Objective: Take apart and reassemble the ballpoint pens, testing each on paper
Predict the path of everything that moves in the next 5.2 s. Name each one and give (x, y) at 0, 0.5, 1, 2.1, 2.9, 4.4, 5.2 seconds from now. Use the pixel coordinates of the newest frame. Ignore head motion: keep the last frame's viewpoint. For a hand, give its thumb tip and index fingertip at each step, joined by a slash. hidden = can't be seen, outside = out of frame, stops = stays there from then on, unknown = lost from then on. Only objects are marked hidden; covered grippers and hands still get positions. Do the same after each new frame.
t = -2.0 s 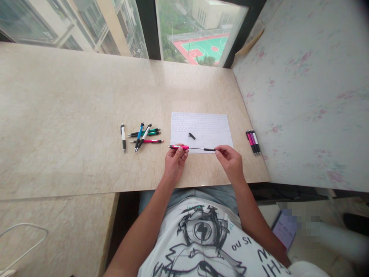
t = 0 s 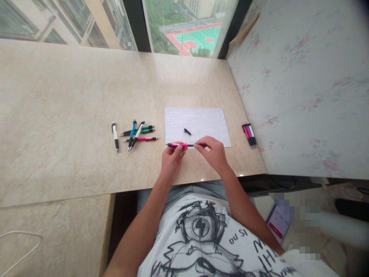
black pen grip: (187, 132) (187, 132) (187, 132) (187, 132) (187, 132) (202, 136) (193, 147)
right hand: (195, 146)/(195, 148) (196, 143)/(193, 143) (194, 144)/(195, 153) (195, 144)/(196, 150) (194, 142)/(198, 156) (205, 139)/(204, 138) (199, 149)/(197, 148)

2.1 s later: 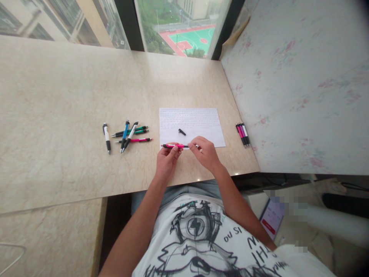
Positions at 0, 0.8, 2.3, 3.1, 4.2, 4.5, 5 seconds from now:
black pen grip: (182, 132) (182, 132) (197, 137) (188, 148) stops
silver pen tip: hidden hidden (179, 134) (179, 134) (194, 143) (202, 147) (198, 147)
right hand: (189, 145)/(191, 150) (189, 143)/(193, 156) (200, 140)/(199, 138) (194, 150)/(192, 148) (195, 142)/(195, 143) (204, 146)/(203, 146) (201, 147)/(201, 146)

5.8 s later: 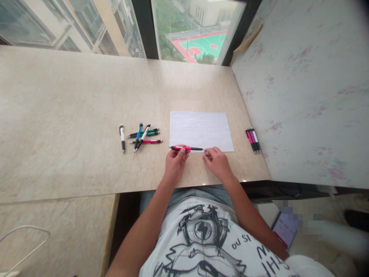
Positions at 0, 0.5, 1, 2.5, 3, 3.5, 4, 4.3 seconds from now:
pink ballpoint pen: (185, 148) (184, 148) (185, 148) (187, 149) (187, 149) (197, 146) (220, 141) (222, 140)
left hand: (185, 149)/(184, 147) (185, 149)/(184, 147) (185, 149)/(184, 147) (186, 149)/(186, 148) (186, 149)/(186, 148) (195, 155)/(194, 151) (192, 159)/(196, 153) (191, 162)/(195, 156)
right hand: (206, 155)/(203, 152) (207, 151)/(207, 149) (205, 151)/(206, 151) (204, 148)/(203, 158) (203, 149)/(203, 158) (198, 155)/(197, 145) (217, 145)/(230, 130) (219, 144)/(233, 131)

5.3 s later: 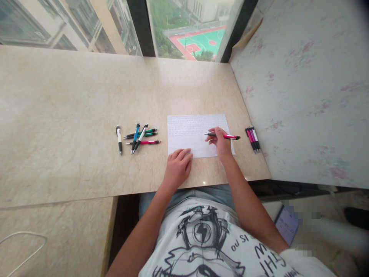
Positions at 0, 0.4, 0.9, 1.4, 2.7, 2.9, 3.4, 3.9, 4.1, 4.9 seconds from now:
pink ballpoint pen: (224, 136) (217, 134) (215, 133) (215, 133) (224, 131) (225, 135) (221, 141) (222, 141) (228, 138) (248, 135)
right hand: (216, 127)/(212, 134) (206, 128)/(207, 137) (204, 129)/(207, 137) (206, 128)/(208, 137) (214, 125)/(212, 129) (215, 131)/(214, 131) (214, 140)/(225, 127) (218, 143)/(223, 132) (224, 142)/(226, 139) (250, 142)/(249, 140)

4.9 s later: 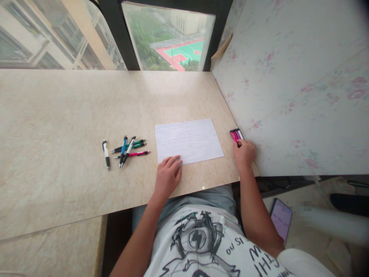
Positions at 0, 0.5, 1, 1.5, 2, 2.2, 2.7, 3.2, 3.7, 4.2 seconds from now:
white ballpoint pen: (106, 155) (106, 155) (106, 155) (106, 155) (106, 155) (106, 155) (106, 154) (108, 154) (137, 149) (170, 163)
left hand: (180, 168)/(184, 164) (180, 169)/(184, 164) (179, 169)/(183, 164) (179, 169)/(183, 164) (174, 169)/(179, 164) (155, 164)/(157, 157) (115, 161)/(109, 157) (109, 166)/(108, 165) (143, 163)/(141, 157) (183, 166)/(180, 162)
right hand: (237, 144)/(236, 142) (237, 144)/(236, 142) (238, 144)/(236, 141) (237, 143)/(236, 141) (235, 142)/(235, 140) (217, 147)/(216, 145) (201, 157)/(198, 156) (202, 157)/(199, 157) (200, 157)/(197, 157) (188, 162)/(187, 170)

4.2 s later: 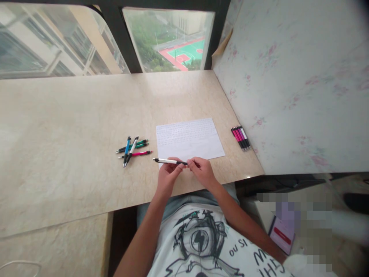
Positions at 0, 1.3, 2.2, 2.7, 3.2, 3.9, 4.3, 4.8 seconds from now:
white ballpoint pen: (170, 162) (173, 158) (167, 157) (165, 157) (164, 158) (168, 159) (163, 157) (163, 158)
silver pen tip: hidden (191, 156) (193, 150) (185, 142) (183, 143) (181, 143) (181, 143) hidden
black pen grip: (182, 163) (185, 157) (177, 155) (177, 155) (177, 155) (190, 158) (190, 145) (181, 145)
left hand: (183, 165)/(180, 161) (178, 159)/(179, 157) (172, 157)/(173, 155) (171, 157)/(172, 155) (171, 157)/(172, 155) (177, 159)/(177, 157) (171, 157)/(171, 156) (171, 157)/(172, 156)
right hand: (188, 161)/(188, 169) (191, 151)/(192, 163) (193, 152)/(192, 151) (187, 145)/(181, 142) (185, 145)/(179, 140) (190, 160)/(186, 161) (192, 149)/(190, 146) (186, 144)/(185, 150)

